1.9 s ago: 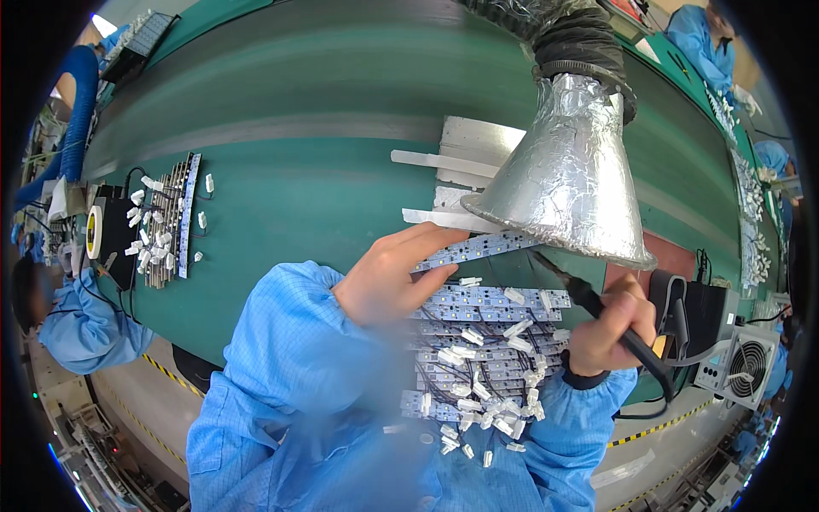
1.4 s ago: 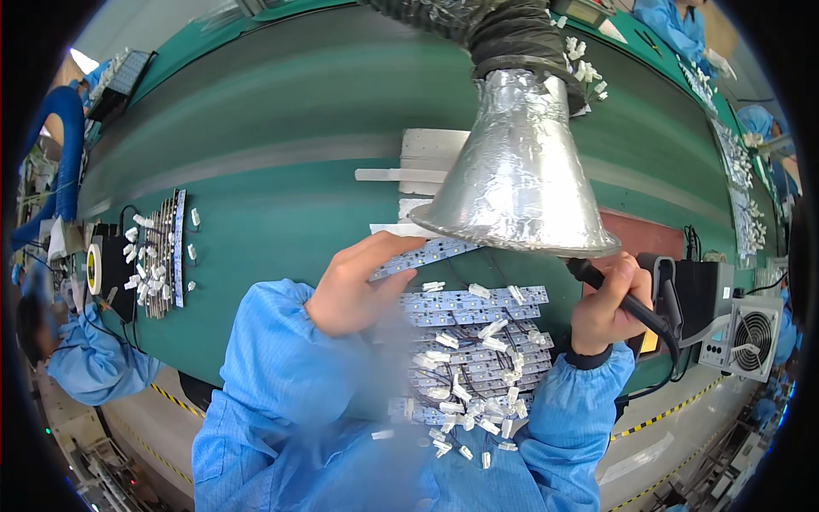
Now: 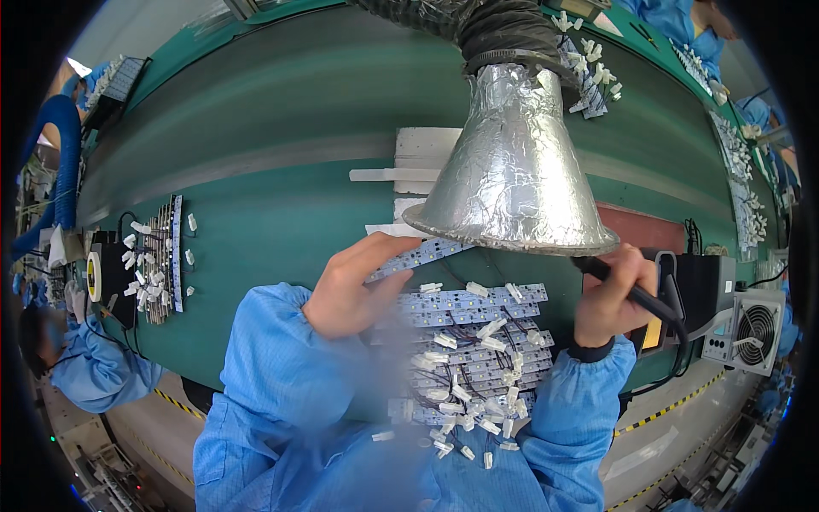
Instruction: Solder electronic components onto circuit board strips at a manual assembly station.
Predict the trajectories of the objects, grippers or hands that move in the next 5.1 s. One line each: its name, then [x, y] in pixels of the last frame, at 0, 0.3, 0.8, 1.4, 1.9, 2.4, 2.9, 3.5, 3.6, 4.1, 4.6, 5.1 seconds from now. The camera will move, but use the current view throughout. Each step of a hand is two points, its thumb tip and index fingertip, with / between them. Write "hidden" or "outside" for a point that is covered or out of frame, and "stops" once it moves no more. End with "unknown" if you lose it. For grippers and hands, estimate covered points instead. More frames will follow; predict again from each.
black soldering iron: [617, 282] [642, 270] [635, 272] [642, 297] [534, 372] [525, 365] [528, 363] [525, 362] [525, 363] [586, 350] [575, 325] [572, 325]
circuit board strip with wired connectors: [433, 251] [418, 246] [287, 207] stops
circuit board strip with wired connectors: [473, 298] [473, 298] [473, 298] [461, 289] [471, 281] stops
left hand: [405, 276]/[411, 247] [390, 272]/[396, 241] [262, 271]/[250, 237] [420, 312]/[423, 285] [431, 310]/[437, 278] [430, 310]/[435, 279] [429, 310]/[434, 278] [430, 310]/[435, 279] [429, 310]/[435, 278] stops
right hand: [630, 252]/[610, 264] [665, 247]/[645, 266] [660, 241]/[636, 272] [678, 281]/[652, 303] [552, 358]/[545, 360] [534, 346]/[538, 355] [547, 346]/[543, 353] [542, 345]/[541, 350] [539, 343]/[541, 350] [613, 330]/[592, 340] [601, 301]/[585, 317] [598, 302]/[581, 317]

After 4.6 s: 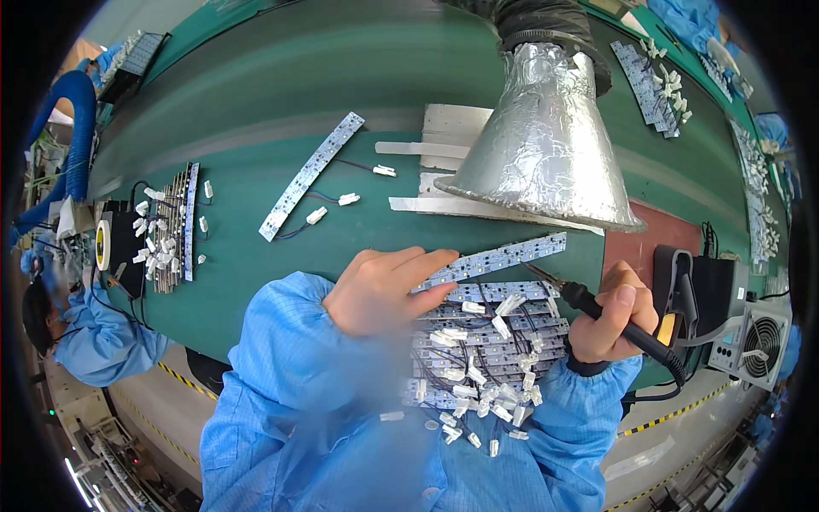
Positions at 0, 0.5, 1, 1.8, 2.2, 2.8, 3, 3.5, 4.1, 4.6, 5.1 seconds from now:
black soldering iron: [598, 311] [595, 311] [635, 307] [631, 288] [631, 287] [664, 281] [671, 277] [664, 275] [665, 277] [661, 298] [556, 357]
circuit board strip with wired connectors: [491, 260] [492, 261] [491, 260] [492, 259] [492, 259] [486, 255] [500, 269] [274, 162] [297, 186] stops
circuit board strip with wired connectors: [489, 292] [489, 292] [489, 292] [489, 292] [489, 292] [489, 292] [489, 292] [489, 292] [489, 292] [480, 284] [488, 263]
left hand: [448, 288]/[453, 255] [448, 289]/[453, 256] [447, 288]/[450, 256] [439, 290]/[444, 256] [439, 289]/[443, 257] [440, 282]/[439, 257] [431, 282]/[433, 277] [249, 228]/[245, 206] [344, 248]/[338, 215] [437, 297]/[442, 273] [450, 291]/[461, 256]
right hand: [625, 287]/[606, 304] [622, 288]/[602, 303] [668, 285]/[642, 303] [653, 256]/[633, 284] [652, 257]/[632, 282] [693, 263]/[670, 280] [696, 260]/[675, 275] [691, 258]/[672, 273] [689, 257]/[671, 272] [697, 286]/[672, 306] [582, 351]/[570, 350]

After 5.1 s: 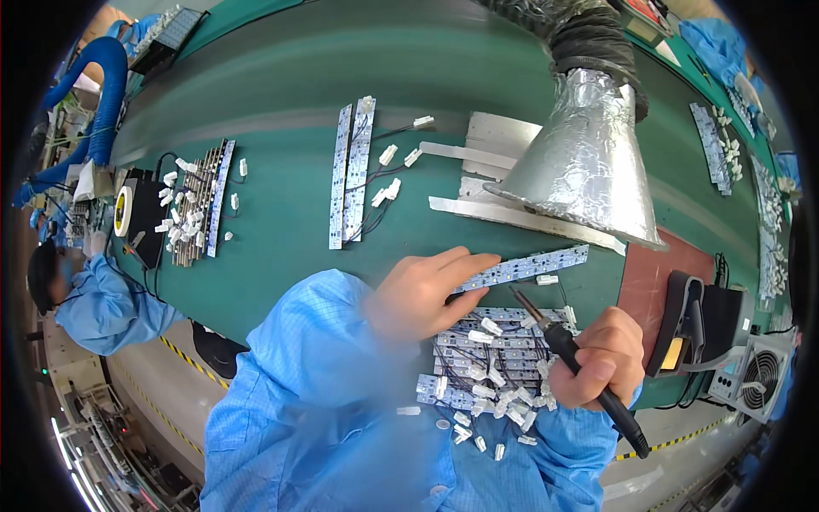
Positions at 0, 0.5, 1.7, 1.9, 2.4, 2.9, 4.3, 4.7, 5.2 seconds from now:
black soldering iron: [578, 361] [567, 355] [596, 352] [631, 332] [608, 323] [605, 320] [643, 303] [643, 302] [674, 298]
circuit board strip with wired connectors: [518, 269] [521, 269] [520, 269] [516, 267] [518, 267] [517, 267] [521, 265] [521, 265] [489, 261]
left hand: [479, 292]/[495, 260] [480, 296]/[497, 263] [478, 296]/[493, 264] [477, 290]/[489, 259] [476, 291]/[489, 263] [475, 290]/[487, 261] [470, 287]/[482, 259] [471, 288]/[482, 259] [432, 282]/[444, 263]
right hand: [604, 356]/[591, 357] [580, 339]/[576, 346] [631, 345]/[611, 349] [664, 319]/[639, 332] [635, 307]/[617, 320] [632, 304]/[616, 317] [668, 278]/[646, 298] [669, 279]/[647, 299] [700, 285]/[681, 296]

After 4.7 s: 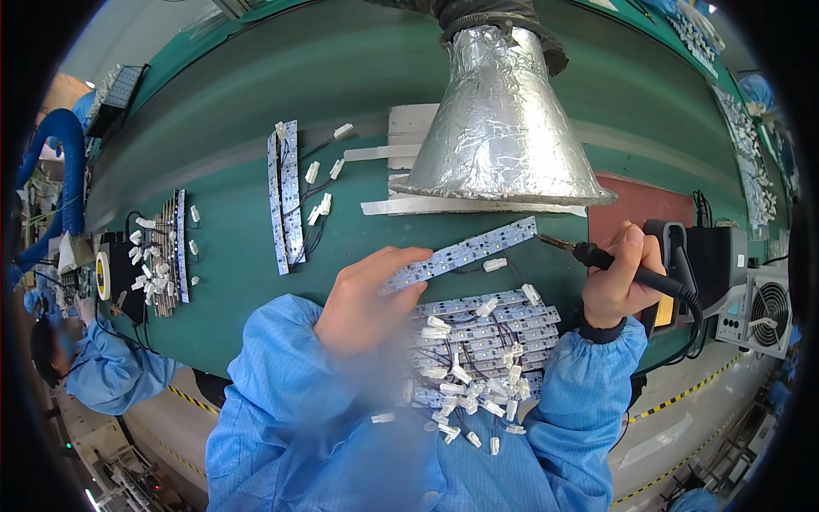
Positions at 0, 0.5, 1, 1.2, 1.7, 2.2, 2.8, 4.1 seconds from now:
black soldering iron: [612, 262] [650, 249] [646, 249] [646, 251] [641, 252] [654, 255] [529, 329] [578, 303]
circuit board strip with wired connectors: [465, 252] [425, 257] [258, 206] [262, 204] stops
circuit board strip with wired connectors: [473, 302] [473, 302] [473, 302] [473, 302] [473, 302] [469, 251] [469, 240] [460, 244]
left hand: [419, 286]/[424, 254] [373, 289]/[384, 267] [265, 250]/[248, 226] [282, 248]/[268, 220] [420, 319]/[420, 282] [428, 300]/[429, 269] [429, 280]/[438, 244] [419, 284]/[431, 246]
right hand: [637, 231]/[617, 257] [677, 229]/[658, 246] [670, 224]/[653, 245] [674, 225]/[653, 246] [669, 222]/[652, 251] [682, 230]/[662, 253] [544, 310]/[545, 315] [611, 280]/[592, 300]

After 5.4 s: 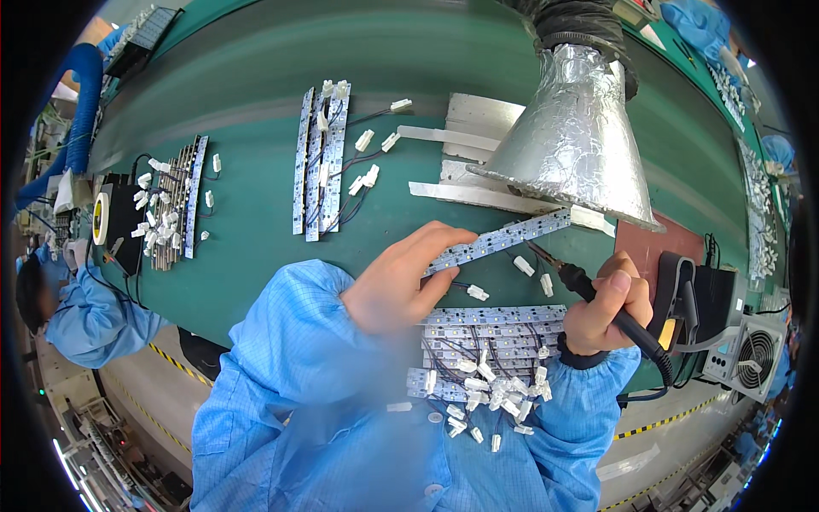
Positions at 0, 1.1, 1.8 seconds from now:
black soldering iron: [592, 294] [616, 286] [614, 284]
right hand: [619, 272]/[606, 289] [641, 259]/[620, 283] [636, 258]/[617, 280]

